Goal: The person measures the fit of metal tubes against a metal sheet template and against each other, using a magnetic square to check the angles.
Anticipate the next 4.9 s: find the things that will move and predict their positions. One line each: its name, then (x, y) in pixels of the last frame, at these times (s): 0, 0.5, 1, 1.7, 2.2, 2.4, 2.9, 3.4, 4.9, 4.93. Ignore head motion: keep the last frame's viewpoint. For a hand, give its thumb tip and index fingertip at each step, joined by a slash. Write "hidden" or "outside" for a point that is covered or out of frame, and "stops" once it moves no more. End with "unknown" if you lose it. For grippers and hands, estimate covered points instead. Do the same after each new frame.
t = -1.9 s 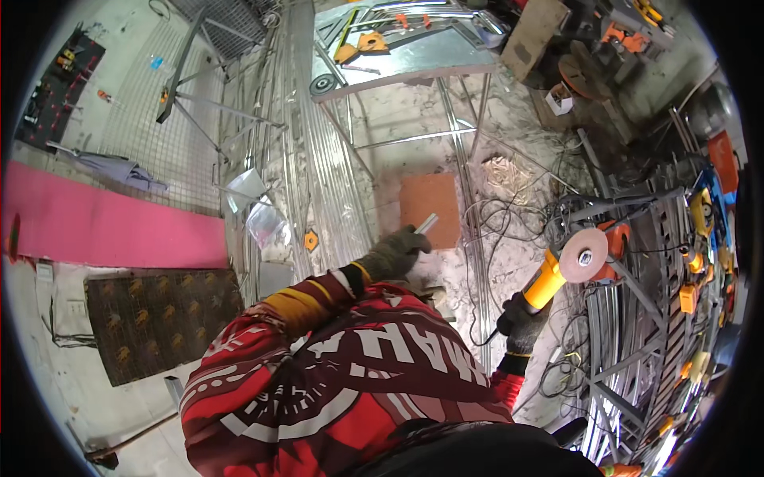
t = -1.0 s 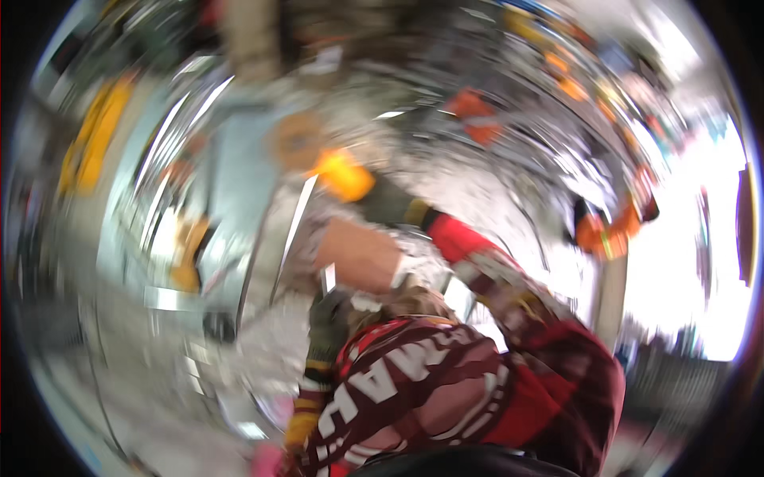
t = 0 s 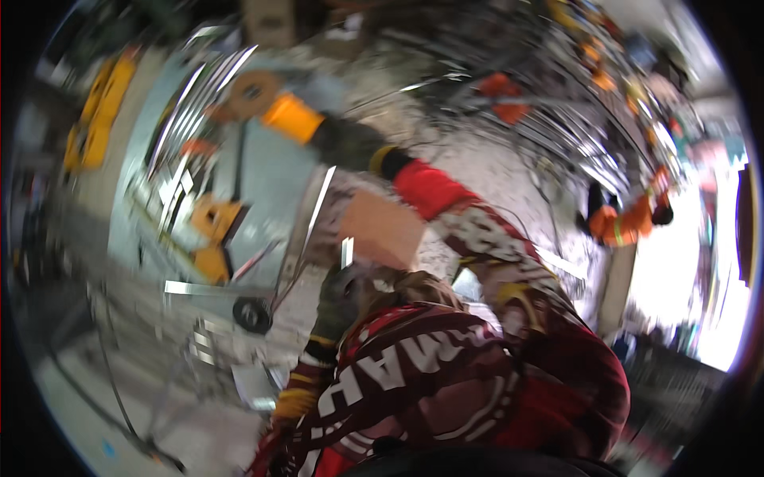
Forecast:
short steel tube: (346, 256) (344, 270) (369, 281) (400, 274) (285, 281) (252, 284) (231, 274) (237, 300) (186, 284) (184, 284)
white marker pen: (254, 261) (254, 261) (254, 261) (254, 261) (254, 261) (254, 261) (254, 261) (251, 269) (267, 201) (267, 201)
left hand: (357, 279)/(363, 272) (357, 291)/(360, 285) (386, 298)/(388, 290) (415, 294)/(420, 283) (308, 300)/(312, 286) (275, 302)/(277, 290) (249, 282)/(214, 269) (249, 315)/(241, 301) (200, 283)/(173, 301) (200, 282)/(173, 301)
right hand: (317, 157)/(317, 121) (325, 146)/(332, 102) (523, 307)/(519, 306) (509, 239)/(507, 237) (553, 463)/outside outside (267, 314)/(273, 303) (267, 264)/(249, 249) (283, 197)/(279, 186) (284, 197)/(279, 186)

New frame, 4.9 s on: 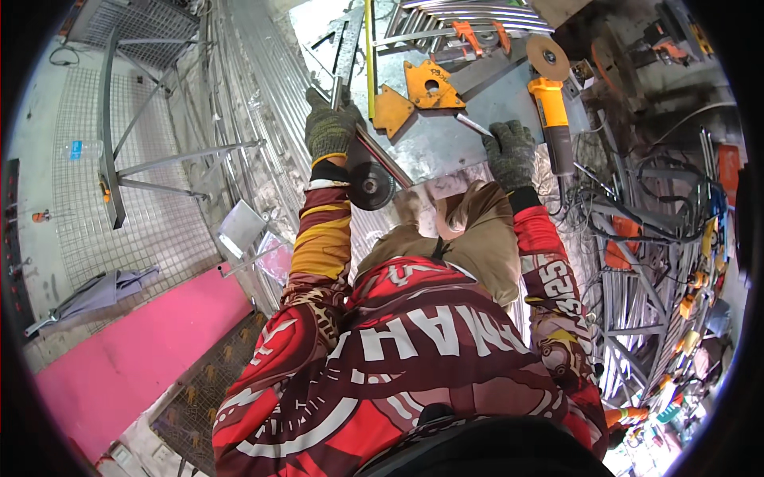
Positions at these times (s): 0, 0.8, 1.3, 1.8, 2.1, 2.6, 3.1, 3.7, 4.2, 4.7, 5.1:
short steel tube: (337, 95) (357, 74) (452, 166) (475, 166) (476, 156) (462, 199) (447, 204) (457, 168) (435, 227) (437, 244) (429, 242)
long steel tube: (368, 141) (403, 127) (484, 203) (490, 203) (514, 195) (517, 230) (481, 220) (500, 202) (491, 246) (484, 267) (479, 263)
left hand: (353, 109)/(307, 95) (387, 100)/(341, 54) (484, 211)/(458, 132) (491, 203)/(487, 138) (457, 175)/(462, 153) (440, 207)/(448, 179) (465, 233)/(459, 213) (454, 199)/(462, 171) (420, 237)/(431, 216) (415, 252)/(428, 234) (413, 249)/(425, 230)
right hand: (488, 138)/(493, 129) (428, 199)/(426, 161) (462, 223)/(471, 209) (470, 225)/(475, 214) (507, 224)/(514, 208) (526, 253)/(543, 234) (455, 252)/(456, 228) (475, 238)/(478, 221) (506, 268)/(518, 246) (497, 291)/(506, 278) (494, 285)/(509, 268)

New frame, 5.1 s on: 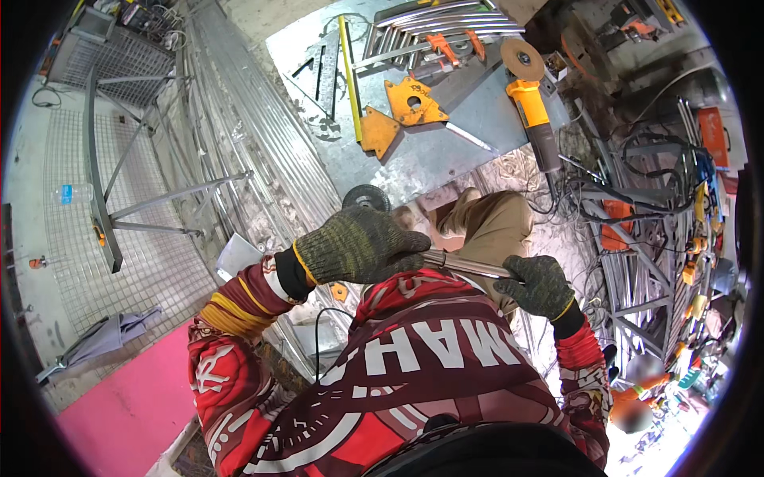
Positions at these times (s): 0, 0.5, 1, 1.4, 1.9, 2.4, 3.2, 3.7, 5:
short steel tube: (430, 256) (428, 250) (421, 232) (428, 219) (346, 185) (345, 178) (331, 178) (344, 157) (416, 185)
long steel tube: (480, 268) (475, 266) (473, 240) (480, 227) (464, 218) (463, 225) (469, 217) (465, 220) (451, 256)
left hand: (416, 265)/(425, 245) (416, 263)/(425, 238) (408, 245)/(410, 217) (415, 238)/(420, 212) (336, 136)/(354, 174) (357, 145)/(385, 190) (335, 137)/(365, 188) (359, 122)/(380, 177) (464, 180)/(444, 206)
right hand: (498, 288)/(510, 269) (491, 294)/(491, 284) (493, 263)/(501, 233) (493, 250)/(500, 225) (466, 244)/(470, 224) (463, 243)/(468, 227) (462, 236)/(472, 211) (464, 237)/(473, 224) (448, 266)/(448, 256)

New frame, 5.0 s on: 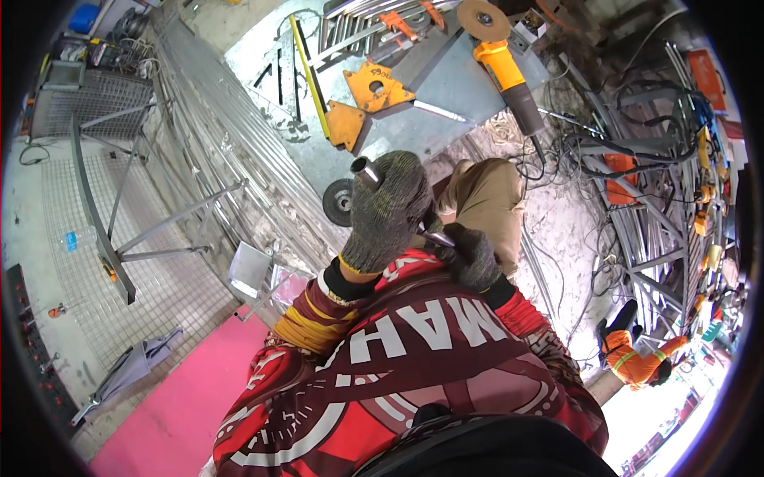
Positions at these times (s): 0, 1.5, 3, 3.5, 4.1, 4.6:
short steel tube: (374, 176) (369, 215) (394, 201) (399, 190) (372, 175) (372, 166)
long steel tube: (439, 237) (470, 211) (491, 210) (491, 207) (478, 199) (510, 187)
left hand: (423, 163)/(409, 192) (424, 195)/(429, 178) (438, 207)/(435, 199) (431, 199)/(433, 186) (422, 183)/(416, 179) (420, 187)/(423, 165)
right hand: (437, 248)/(438, 237) (459, 224)/(471, 197) (462, 218)/(477, 199) (461, 213)/(479, 195) (453, 205)/(469, 184) (494, 204)/(498, 177)

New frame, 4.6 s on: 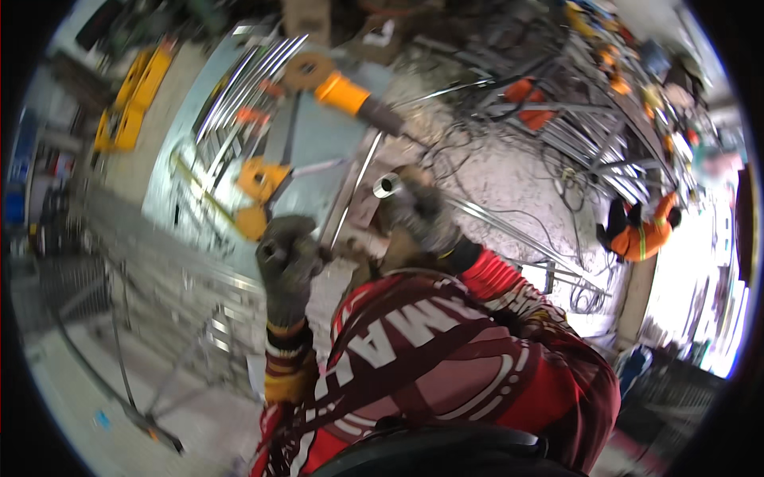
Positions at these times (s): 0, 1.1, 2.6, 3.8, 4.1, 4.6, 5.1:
short steel tube: (272, 252) (313, 271) (356, 212) hidden hidden hidden hidden
long steel tube: (396, 193) (377, 214) hidden (361, 234) (370, 232) (434, 243) (443, 256)
left hand: (317, 244)/(308, 227) (340, 251)/(327, 220) (384, 208)/(377, 196) (242, 202)/(245, 183) (305, 178)/(309, 165) (419, 203)/(418, 218) (415, 214)/(406, 213)
right hand: (389, 217)/(384, 192) (371, 222)/(362, 185) (355, 299)/(335, 289) (370, 250)/(374, 237) (370, 253)/(374, 241) (442, 256)/(441, 252) (451, 282)/(457, 268)

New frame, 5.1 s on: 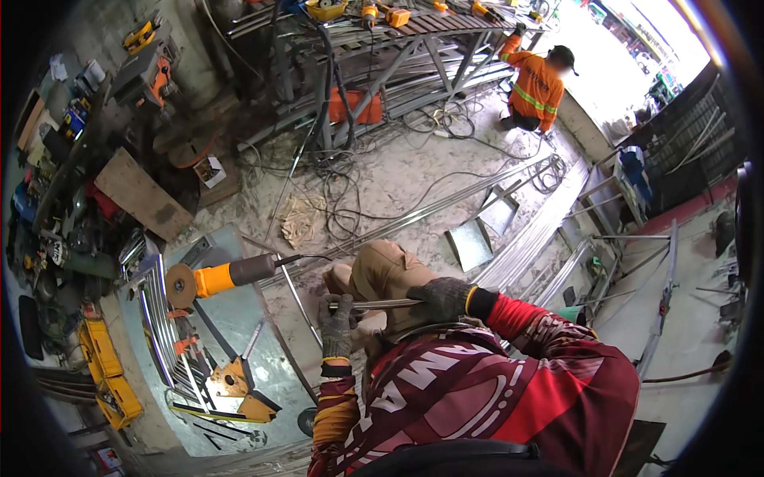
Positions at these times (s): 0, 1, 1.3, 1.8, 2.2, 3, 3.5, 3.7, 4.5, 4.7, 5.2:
long steel tube: (394, 303) (444, 290) (482, 282) (504, 257) (506, 253) (521, 259) (515, 254) (524, 257) (526, 262) (526, 262) (523, 249)
left hand: (345, 296)/(340, 301) (391, 286)/(393, 286) (440, 275)/(440, 276) (469, 239)/(468, 242) (462, 235)/(460, 237) (470, 239)/(466, 244) (469, 240)/(468, 246) (484, 244)/(484, 251) (490, 264)/(488, 257) (489, 265)/(488, 258) (477, 246)/(476, 240)
right hand: (417, 316)/(414, 299) (455, 299)/(449, 286) (495, 291)/(489, 279) (513, 269)/(506, 256) (524, 267)/(518, 254) (524, 266)/(516, 254) (537, 265)/(529, 254) (531, 266)/(523, 254) (529, 268)/(522, 258) (529, 268)/(521, 259) (541, 257)/(532, 245)

